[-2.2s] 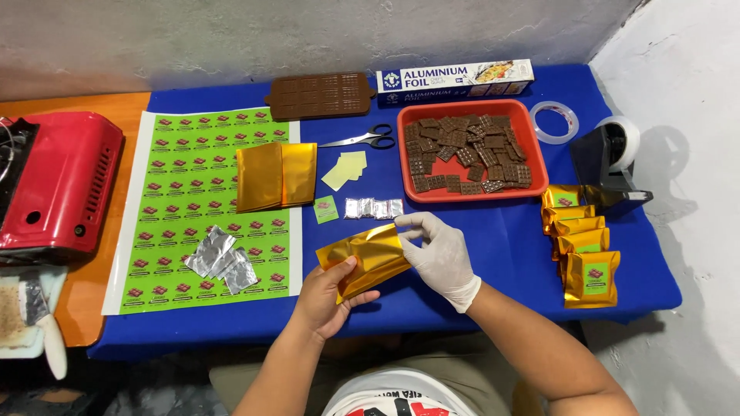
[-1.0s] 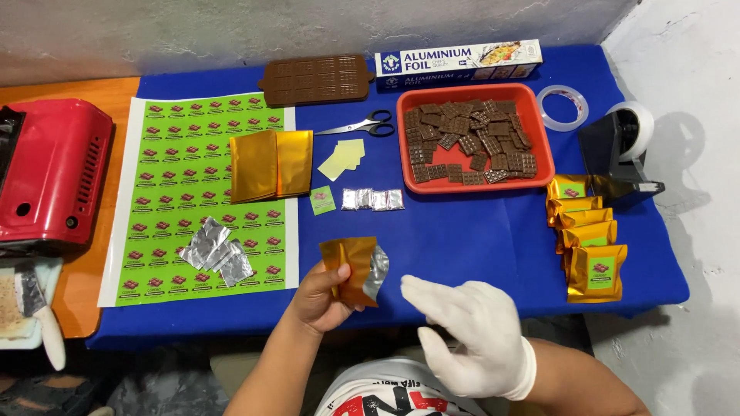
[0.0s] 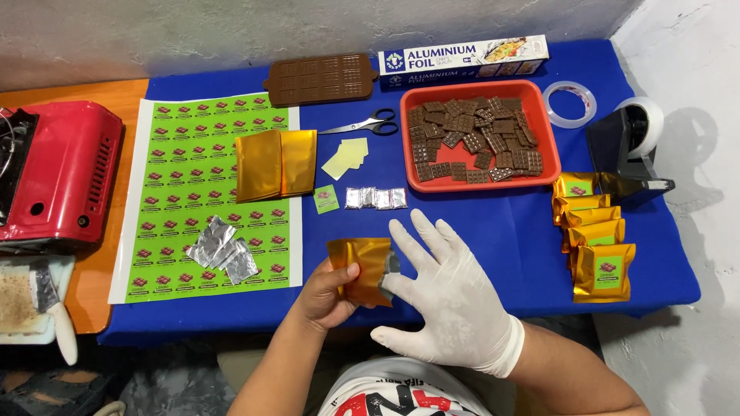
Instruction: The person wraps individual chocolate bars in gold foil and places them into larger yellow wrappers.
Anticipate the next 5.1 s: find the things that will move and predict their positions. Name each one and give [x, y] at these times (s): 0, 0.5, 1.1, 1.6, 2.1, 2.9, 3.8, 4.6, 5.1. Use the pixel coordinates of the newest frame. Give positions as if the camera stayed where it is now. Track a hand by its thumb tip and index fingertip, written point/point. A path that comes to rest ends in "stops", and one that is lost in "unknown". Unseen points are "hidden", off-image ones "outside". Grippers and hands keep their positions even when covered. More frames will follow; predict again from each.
gold foil pouch: [362, 270] [365, 271] [357, 282] [358, 279] [357, 278] [358, 270] [355, 272] [366, 256] [365, 259]
left hand: [360, 267]/[375, 248] [361, 268]/[377, 251] [347, 267]/[361, 264] [347, 269]/[364, 260] [346, 271]/[355, 267] [345, 266]/[356, 235] [342, 267]/[352, 246] [360, 254]/[358, 229] [365, 259]/[357, 242]
right hand: [372, 333]/[390, 290] [374, 332]/[397, 288] [374, 345]/[385, 294] [359, 344]/[375, 292] [352, 334]/[375, 281] [357, 329]/[376, 282] [359, 329]/[377, 283] [378, 285]/[370, 249] [365, 297]/[387, 218]

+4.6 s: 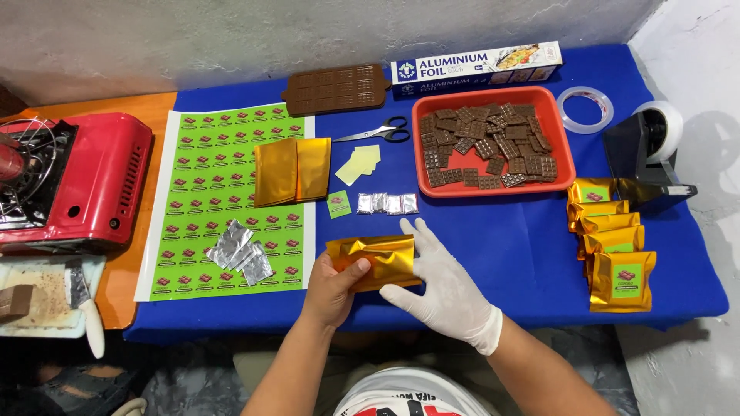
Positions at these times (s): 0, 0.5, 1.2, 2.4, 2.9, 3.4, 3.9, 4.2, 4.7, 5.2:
gold foil pouch: [373, 261] [373, 264] [359, 297] [376, 300] [377, 292] [376, 295] [385, 291] [383, 278] stops
left hand: [368, 260]/[367, 236] [374, 265]/[366, 248] [342, 291]/[343, 280] [369, 287]/[366, 286] [364, 284]/[364, 280] [368, 284]/[365, 283] [380, 294]/[374, 279] [380, 282]/[380, 271] [384, 284]/[385, 271] [381, 298]/[371, 262]
right hand: [384, 290]/[378, 255] [372, 301]/[394, 224] [381, 308]/[381, 294] [370, 304]/[368, 273] [385, 287]/[389, 265] [379, 306]/[383, 269] [383, 289]/[383, 282] [385, 278]/[385, 271] [386, 281]/[385, 274] [383, 295]/[381, 270]

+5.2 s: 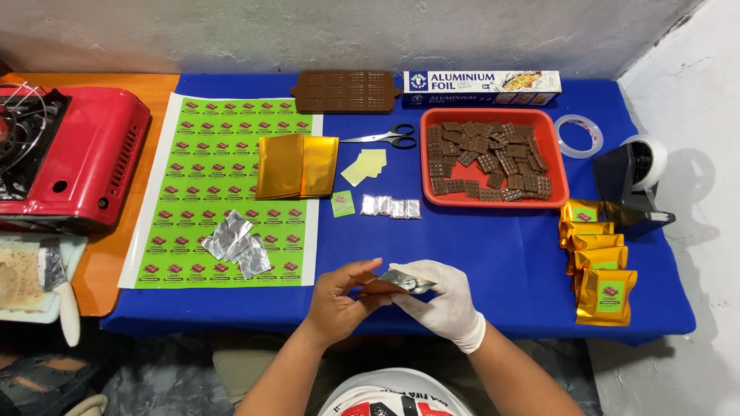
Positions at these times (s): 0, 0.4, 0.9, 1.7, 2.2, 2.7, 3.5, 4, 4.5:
gold foil pouch: [395, 282] [377, 286] [350, 261] [344, 272] [340, 272] stops
left hand: [387, 298]/[382, 261] [369, 296]/[357, 258] [333, 272]/[340, 256] [327, 265]/[342, 258] [325, 266]/[337, 255] [321, 265]/[337, 256] [322, 267]/[336, 262] stops
right hand: [392, 294]/[392, 270] [374, 294]/[371, 285] [347, 281]/[351, 265] [410, 216]/[417, 206] [399, 217]/[407, 215] [387, 221]/[395, 202] [394, 227]/[400, 211] [398, 229]/[403, 219] [386, 218]/[400, 216]

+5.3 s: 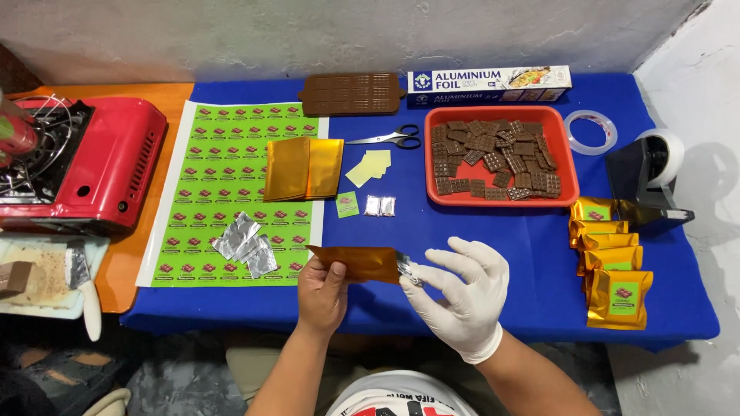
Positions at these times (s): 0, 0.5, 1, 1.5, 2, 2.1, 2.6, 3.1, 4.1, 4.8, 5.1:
gold foil pouch: [360, 263] [375, 251] [380, 243] [377, 249] [376, 254] [375, 254] [365, 271] [362, 262] [359, 263] [361, 264] [355, 263]
pair of foil-wrapped chocolates: [408, 270] [423, 244] hidden hidden hidden hidden hidden hidden hidden hidden hidden
left hand: [339, 263]/[346, 245] [356, 255]/[356, 250] [373, 247]/[362, 238] [371, 253]/[360, 240] [367, 255]/[357, 242] [367, 255]/[356, 240] [351, 267]/[363, 236] [351, 264]/[363, 236] [348, 267]/[360, 232] [353, 270]/[356, 233] [349, 268]/[351, 231]
right hand: [403, 275]/[416, 269] [413, 254]/[414, 252] [410, 246]/[407, 248] [416, 267]/[412, 266] [404, 272]/[403, 269] [406, 272]/[397, 273] [405, 322]/[398, 291] [376, 334]/[372, 298] [398, 320]/[384, 297] [394, 307]/[384, 282] [399, 301]/[400, 286]

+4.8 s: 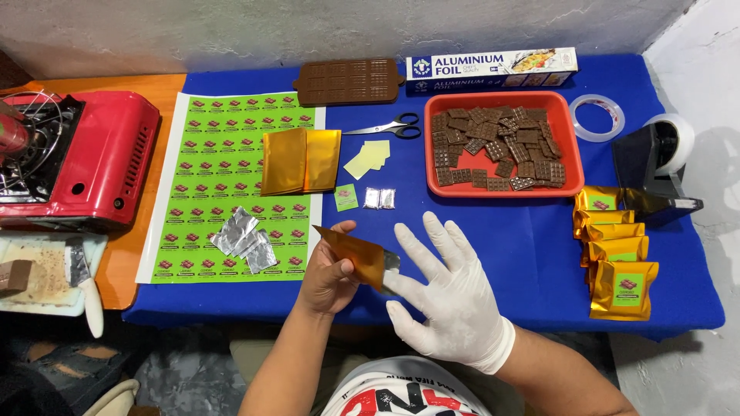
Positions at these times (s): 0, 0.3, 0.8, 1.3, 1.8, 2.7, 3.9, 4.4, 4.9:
gold foil pouch: [358, 258] [353, 256] [349, 259] [368, 250] [372, 252] [360, 287] [370, 275] [358, 260] [339, 259]
left hand: [351, 264]/[353, 225] [347, 262]/[348, 223] [344, 265]/[349, 222] [367, 266]/[343, 232] [376, 257]/[373, 249] [350, 283]/[358, 272] [368, 280]/[363, 253] [348, 257]/[353, 248] [340, 271]/[329, 232]
right hand: [392, 302]/[382, 277] [397, 296]/[398, 281] [380, 309]/[383, 292] [385, 262]/[390, 245] [390, 260]/[397, 252] [370, 312]/[413, 271] [378, 293]/[408, 265] [366, 272]/[395, 248] [346, 268]/[376, 246]

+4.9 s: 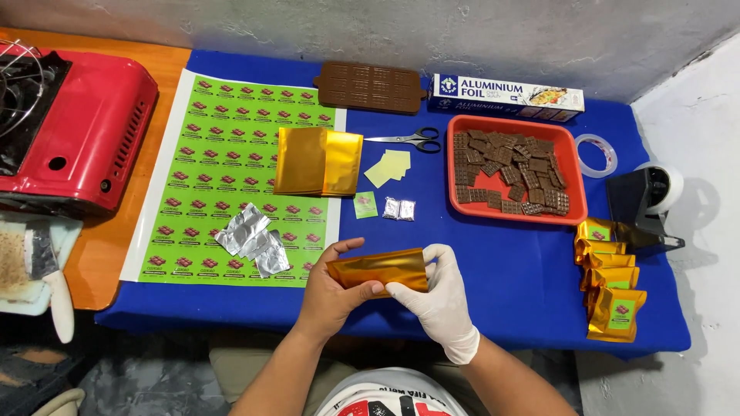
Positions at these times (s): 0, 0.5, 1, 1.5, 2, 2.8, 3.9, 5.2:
gold foil pouch: [379, 273] [349, 255] [348, 257] [348, 256] [346, 258] [344, 262] [383, 256] [382, 246]
pair of foil-wrapped chocolates: [399, 209] [399, 209] [397, 208] [391, 207] [391, 207] [392, 223] [420, 235] [412, 237]
left hand: [384, 287]/[364, 243] [351, 262]/[314, 220] [348, 263]/[312, 216] [347, 262]/[311, 215] [346, 264]/[311, 216] [343, 269]/[317, 220] [388, 264]/[344, 214] [388, 249]/[356, 221]
right hand: [389, 284]/[419, 263] [420, 214]/[415, 196] [408, 213]/[395, 185] [392, 210]/[381, 184] [391, 202]/[395, 188] [394, 225]/[397, 225] [426, 237]/[432, 236] [416, 235]/[417, 237]

